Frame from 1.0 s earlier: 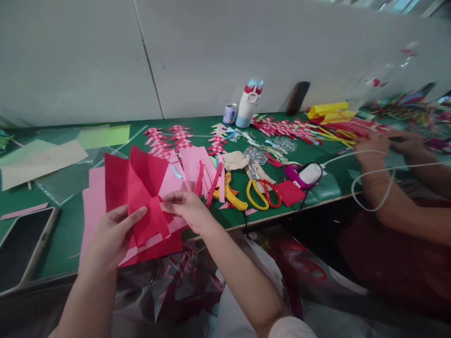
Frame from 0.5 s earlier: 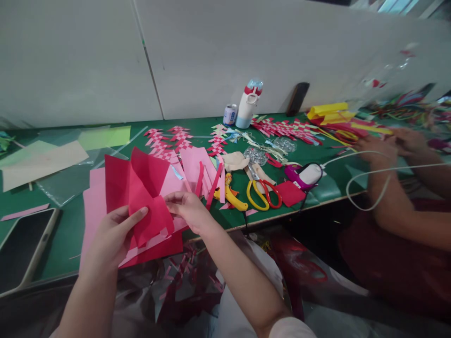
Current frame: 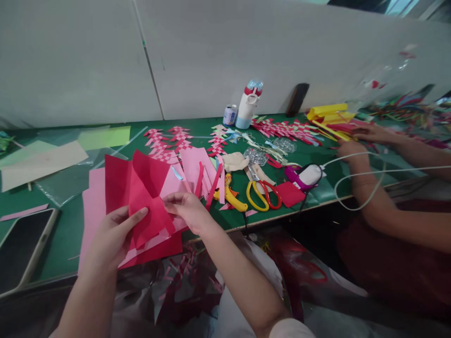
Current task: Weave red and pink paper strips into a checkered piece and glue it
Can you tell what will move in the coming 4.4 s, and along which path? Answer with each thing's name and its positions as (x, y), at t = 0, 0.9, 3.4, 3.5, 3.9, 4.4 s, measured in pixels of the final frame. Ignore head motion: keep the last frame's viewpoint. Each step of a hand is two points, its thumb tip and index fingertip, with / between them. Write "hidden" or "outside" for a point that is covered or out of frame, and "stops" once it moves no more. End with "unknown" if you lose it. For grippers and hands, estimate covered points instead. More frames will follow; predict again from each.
creased red paper sheet: (147, 194) (148, 195) (137, 192) (138, 191) (132, 189) (133, 188)
red paper strip: (166, 216) (168, 215) (187, 211) (186, 212) (180, 214) (179, 215)
left hand: (149, 211)/(147, 207) (149, 210)/(147, 207) (143, 205)/(141, 203) stops

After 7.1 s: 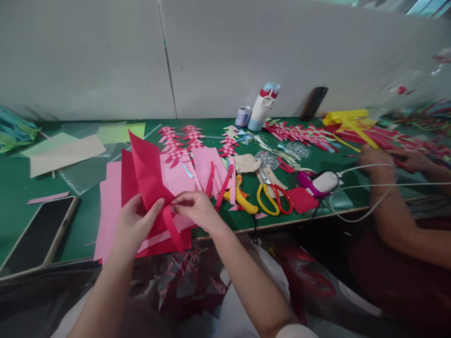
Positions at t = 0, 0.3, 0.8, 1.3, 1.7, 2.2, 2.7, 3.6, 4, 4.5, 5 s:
creased red paper sheet: (149, 179) (149, 182) (142, 193) stops
red paper strip: (173, 228) (178, 224) (164, 227) (160, 233) (168, 227) (171, 223) (176, 219) (191, 200) (190, 201) (189, 201) (172, 202)
left hand: (162, 199)/(157, 199) (146, 192)/(140, 191) (143, 201)/(126, 189) (155, 208)/(162, 200) (159, 206)/(165, 199) (177, 209)/(176, 218) (182, 214)/(181, 219) (183, 221)/(180, 222) (182, 221)/(179, 224) (182, 220)/(180, 226) (176, 211)/(174, 211)
right hand: (166, 211)/(169, 206) (172, 204)/(175, 200) (167, 220)/(167, 221) (166, 220)/(165, 222) (168, 208)/(171, 213) (181, 193)/(178, 186) (174, 199)/(180, 201) (200, 177)/(203, 181) (203, 175)/(205, 178) (200, 176)/(203, 179) (171, 204)/(172, 206)

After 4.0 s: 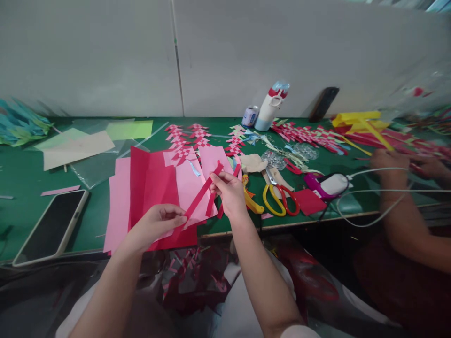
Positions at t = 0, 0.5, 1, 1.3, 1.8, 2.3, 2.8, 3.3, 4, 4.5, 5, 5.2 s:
red paper strip: (198, 198) (197, 198) (180, 198) (174, 194) (178, 204) (185, 194) (185, 194) (185, 193) (182, 192) (182, 193) (175, 188) (182, 190)
left hand: (190, 217)/(186, 221) (190, 216)/(187, 222) (184, 207)/(182, 208) (175, 200)/(174, 199) (184, 211)/(181, 206) (179, 204)/(174, 203) (176, 200)/(172, 199) (175, 200)/(172, 199) (166, 200)/(162, 202) (165, 200)/(161, 202) (164, 198)/(160, 197) (171, 197)/(168, 198)
right hand: (211, 173)/(213, 176) (209, 174)/(210, 177) (180, 201)/(181, 203) (173, 212)/(170, 206) (187, 194)/(187, 188) (193, 188)/(196, 187) (192, 193)/(198, 187) (191, 191)/(198, 187) (198, 187)/(200, 185) (197, 187)/(201, 187) (214, 179)/(214, 181) (223, 183)/(221, 183)

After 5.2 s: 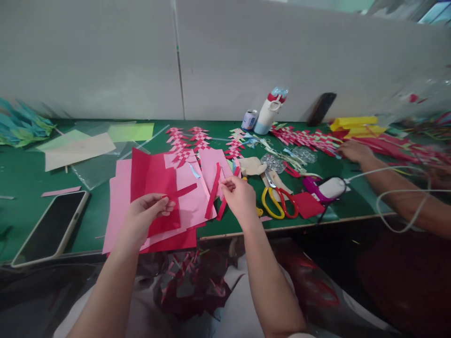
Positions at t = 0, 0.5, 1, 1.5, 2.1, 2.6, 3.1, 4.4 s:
red paper strip: (182, 192) (188, 201) (197, 192) stops
red paper strip: (214, 191) (214, 189) (213, 190) (209, 190) (209, 201) (195, 193) (198, 200) (207, 193)
left hand: (171, 199)/(168, 200) (172, 194)/(164, 180) (197, 193)/(198, 189) (211, 202)/(209, 206) (201, 215)/(199, 224) (197, 191)/(194, 197) (202, 198)/(203, 204) (201, 199)/(197, 198)
right hand: (223, 185)/(221, 185) (210, 190)/(218, 193) (214, 189)/(215, 192) (208, 187)/(211, 190) (232, 174)/(235, 178) (196, 201)/(194, 203) (210, 188)/(209, 182) (219, 184)/(222, 183)

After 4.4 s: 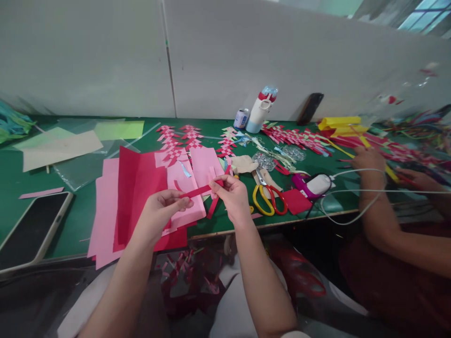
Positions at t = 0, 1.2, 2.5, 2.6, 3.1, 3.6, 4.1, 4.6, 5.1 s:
red paper strip: (197, 192) (197, 194) (176, 190) stops
red paper strip: (214, 206) (214, 206) (214, 206) (214, 206) (220, 192) (219, 196) (208, 191) (183, 205) (185, 196)
left hand: (191, 198)/(187, 197) (181, 200)/(179, 202) (161, 189)/(162, 186) (162, 190)/(163, 187) (162, 190)/(163, 188) (162, 190)/(162, 189) (198, 199)/(202, 197) (187, 199)/(194, 203) (184, 204)/(185, 209)
right hand: (209, 182)/(213, 181) (210, 186)/(212, 184) (222, 184)/(229, 186) (220, 185)/(230, 184) (220, 182)/(230, 180) (224, 179)/(224, 179) (205, 175)/(208, 176) (200, 189)/(193, 193) (208, 185)/(199, 174)

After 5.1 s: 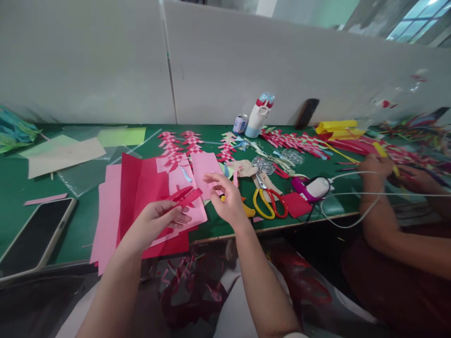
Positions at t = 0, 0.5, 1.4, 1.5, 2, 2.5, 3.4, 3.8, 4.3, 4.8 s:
red paper strip: (187, 201) (185, 210) (190, 199) (190, 199) (190, 198) (193, 197) (194, 196) (194, 196) (194, 197) (182, 195)
left hand: (186, 209)/(186, 214) (193, 221)/(198, 222) (184, 198)/(185, 204) (184, 199)/(184, 204) (182, 199)/(181, 204) (179, 197)/(178, 201) (175, 195)/(175, 201) (176, 196)/(175, 204) (173, 197)/(171, 203) (164, 200)/(159, 210)
right hand: (208, 190)/(200, 179) (189, 214)/(184, 195) (196, 199)/(199, 189) (195, 199)/(198, 190) (198, 197)/(200, 189) (203, 193)/(205, 187) (204, 192)/(207, 186) (204, 191)/(211, 188) (209, 187)/(212, 186) (223, 185)/(221, 185)

